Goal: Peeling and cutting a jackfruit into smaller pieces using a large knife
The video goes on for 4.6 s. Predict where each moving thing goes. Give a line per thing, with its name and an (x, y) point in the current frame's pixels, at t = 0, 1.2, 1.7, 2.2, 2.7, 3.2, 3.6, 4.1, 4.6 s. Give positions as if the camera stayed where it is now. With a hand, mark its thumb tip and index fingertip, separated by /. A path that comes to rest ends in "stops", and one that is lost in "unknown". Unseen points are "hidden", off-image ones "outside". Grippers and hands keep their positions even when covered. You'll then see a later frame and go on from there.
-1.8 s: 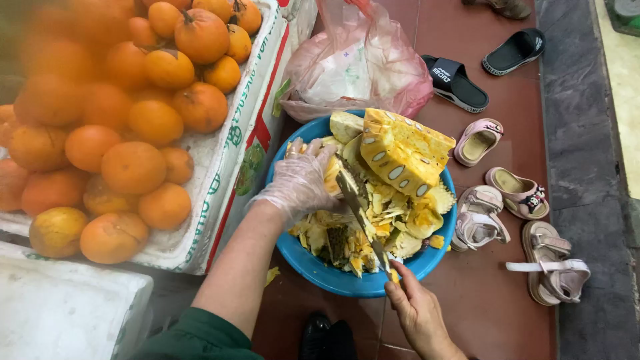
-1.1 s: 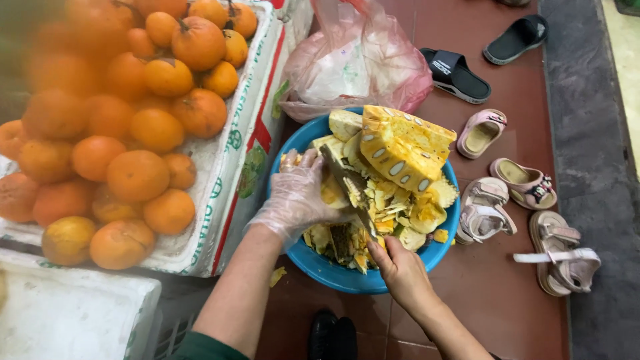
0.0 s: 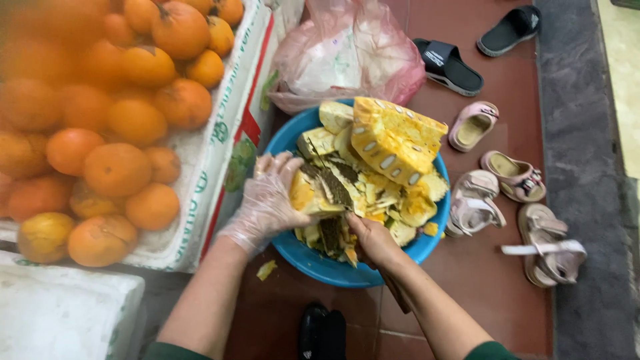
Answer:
large knife: (350, 213) (358, 233) (353, 264) (358, 256) (355, 245) (343, 218) (338, 215) (338, 212) (315, 207)
jackfruit wedge: (312, 192) (301, 197) (310, 203) (309, 196) (310, 197) (305, 192) (302, 194) (307, 199) (305, 205)
left hand: (314, 216)/(304, 161) (296, 227)/(279, 164) (310, 224)/(295, 167) (313, 223)/(296, 160) (308, 215)/(294, 160) (314, 215)/(280, 147) (306, 213)/(290, 156) (317, 214)/(284, 154) (311, 202)/(287, 167)
right hand: (348, 216)/(349, 235) (369, 240)/(366, 274) (390, 303)/(392, 280) (392, 290)/(404, 265) (387, 276)/(398, 257) (372, 253)/(382, 232) (366, 250)/(380, 234) (361, 248)/(374, 245) (341, 241)/(352, 234)

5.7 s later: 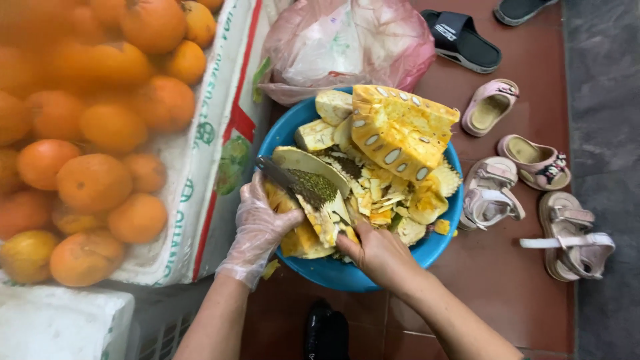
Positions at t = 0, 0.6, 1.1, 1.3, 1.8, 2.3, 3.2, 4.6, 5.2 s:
large knife: (315, 206) (328, 206) (334, 196) (348, 212) (356, 217) (357, 216) (433, 252) (346, 248) (330, 246)
jackfruit wedge: (305, 218) (306, 221) (305, 217) (304, 219) (301, 222) (303, 221) (302, 236) (311, 232) (310, 235)
left hand: (300, 214)/(261, 167) (300, 214)/(269, 170) (303, 211)/(268, 169) (296, 209)/(265, 172) (292, 213)/(256, 179) (299, 216)/(258, 177) (304, 250)/(250, 192) (314, 238)/(265, 189) (310, 237)/(274, 197)
right hand: (337, 239)/(355, 236) (347, 241)/(367, 253) (338, 220)/(356, 238) (359, 241)/(375, 257) (363, 227)/(371, 257) (370, 234)/(381, 261) (449, 281)/(432, 282) (374, 283)/(398, 273) (354, 278)/(375, 267)

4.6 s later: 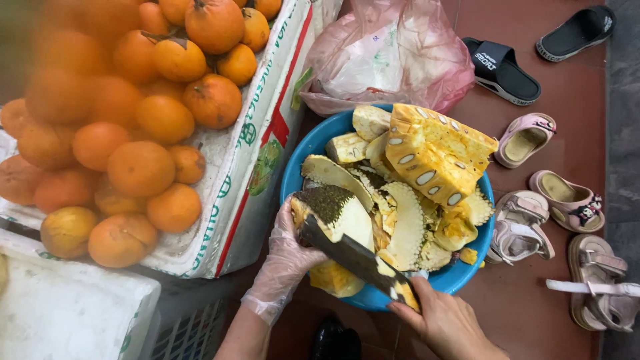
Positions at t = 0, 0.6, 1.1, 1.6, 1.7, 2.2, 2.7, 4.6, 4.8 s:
large knife: (364, 264) (349, 259) (364, 255) (369, 247) (370, 242) (357, 234) (351, 198) (443, 293) (426, 279)
jackfruit wedge: (333, 243) (332, 246) (338, 245) (333, 245) (336, 244) (335, 249) (343, 248) stops
left hand: (335, 249)/(292, 194) (333, 247)/(302, 203) (334, 244)/(307, 200) (331, 232)/(305, 197) (333, 231)/(308, 196) (336, 239)/(307, 203) (346, 243)/(319, 205) (347, 251)/(315, 206) (353, 251)/(327, 210)
right hand: (391, 303)/(414, 297) (371, 295)/(392, 287) (382, 295)/(403, 292) (390, 290)/(412, 297) (391, 282)/(408, 287) (375, 271)/(396, 278) (374, 232)/(383, 249) (471, 320)/(438, 346) unknown

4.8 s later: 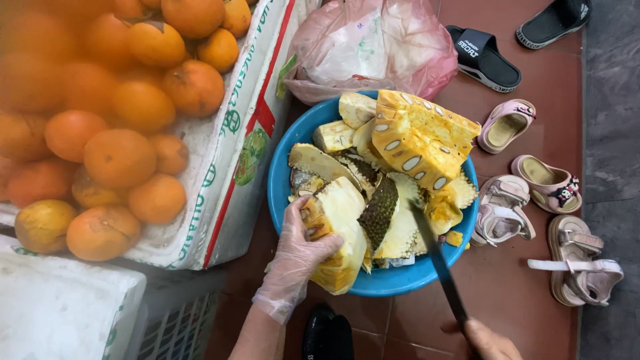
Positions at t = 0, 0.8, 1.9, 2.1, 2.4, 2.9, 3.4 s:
large knife: (413, 263) (341, 207) (355, 206) (371, 218) (364, 201) (422, 253) (343, 241)
jackfruit wedge: (333, 235) (340, 244) (338, 246) (337, 242) (335, 236) (331, 237) (348, 235)
left hand: (341, 237)/(313, 198) (360, 251)/(341, 203) (343, 251)/(319, 208) (340, 250)/(318, 206) (335, 248)/(311, 206) (335, 248)/(305, 204) (363, 266)/(333, 213)

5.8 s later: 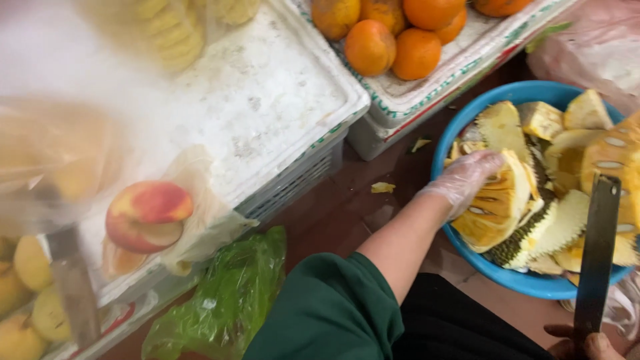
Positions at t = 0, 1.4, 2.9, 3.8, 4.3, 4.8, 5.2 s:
large knife: (597, 258) (478, 219) (466, 245) (436, 263) (450, 221) (498, 195) (501, 248)
jackfruit wedge: (494, 200) (503, 199) (464, 188) (476, 184) (465, 183) (459, 185) (467, 185)
left hand: (504, 157)/(502, 154) (501, 173)/(491, 164) (450, 152)/(448, 151) (463, 143)/(461, 146) (448, 142)/(444, 143) (438, 144)/(435, 146) (443, 148)/(435, 152)
right hand: (591, 324)/(548, 324) (487, 269)/(489, 284) (473, 286)/(475, 293) (441, 304)/(457, 316) (454, 266)/(464, 273) (495, 219)/(492, 245) (507, 290)/(465, 301)

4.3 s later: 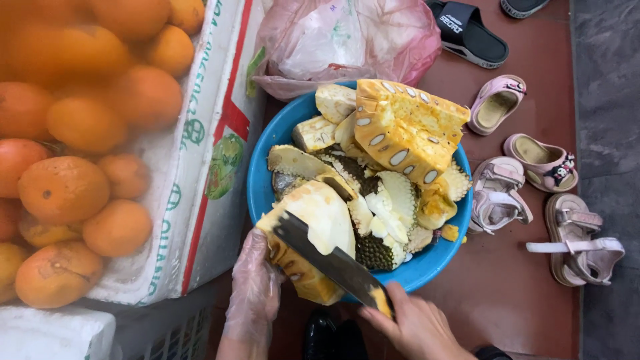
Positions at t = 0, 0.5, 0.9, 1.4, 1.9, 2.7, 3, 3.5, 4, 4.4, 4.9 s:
large knife: (336, 265) (353, 208) (390, 249) (357, 292) (332, 229) (358, 281) (332, 225) (344, 198) (397, 220) (391, 268) (405, 237)
jackfruit wedge: (308, 240) (308, 242) (309, 243) (308, 238) (299, 233) (294, 229) (296, 230) (299, 234) (299, 244) (306, 258) (325, 239)
left hand: (256, 232)/(268, 217) (253, 236)/(266, 222) (252, 245)/(266, 232) (257, 234)/(272, 220) (298, 239)/(289, 221) (278, 231)/(272, 216) (282, 231)/(275, 215) (288, 242)/(276, 220) (267, 268)/(277, 239) (259, 288)/(277, 247) (310, 266)/(305, 230)
right hand: (364, 310)/(384, 296) (363, 236)/(386, 248) (418, 289)/(401, 324) (380, 335)/(401, 324) (351, 268)/(378, 272) (385, 321)/(403, 304) (354, 259)/(383, 259) (357, 223)/(373, 247) (428, 273)/(427, 297) (429, 313)/(437, 297) (436, 286)/(446, 306)

